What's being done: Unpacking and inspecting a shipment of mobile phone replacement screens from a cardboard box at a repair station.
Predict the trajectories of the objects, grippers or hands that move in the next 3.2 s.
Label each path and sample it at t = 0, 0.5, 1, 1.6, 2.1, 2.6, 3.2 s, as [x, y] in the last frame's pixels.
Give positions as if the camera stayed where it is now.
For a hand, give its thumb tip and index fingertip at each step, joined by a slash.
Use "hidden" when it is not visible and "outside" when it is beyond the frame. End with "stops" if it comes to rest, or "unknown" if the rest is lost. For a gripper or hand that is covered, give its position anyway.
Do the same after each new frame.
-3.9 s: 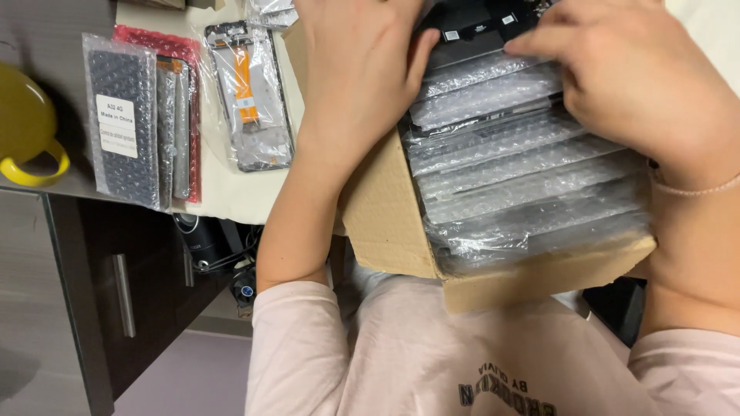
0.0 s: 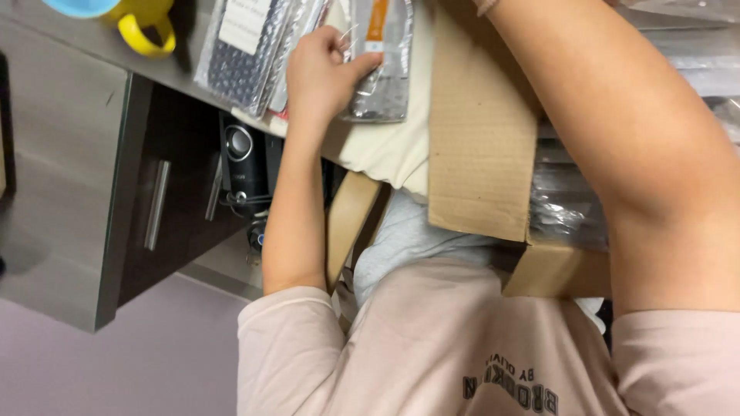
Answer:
cardboard box of phone screens: [601, 150] [601, 150] [616, 147] [639, 143] [696, 141] [654, 135] [643, 138]
bagged phone screen with orange flex cable: [378, 49] [439, 18] outside stops

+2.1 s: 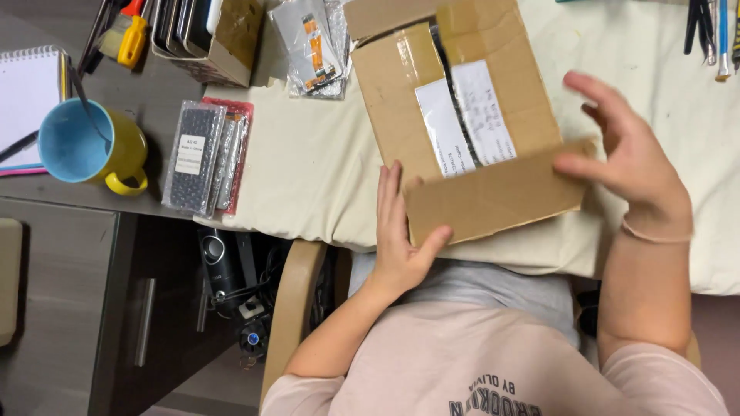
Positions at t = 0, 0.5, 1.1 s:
left hand: [449, 232]/[415, 181] [427, 223]/[379, 179] [426, 240]/[383, 191]
right hand: [564, 164]/[565, 87] outside [497, 36]/[473, 27]

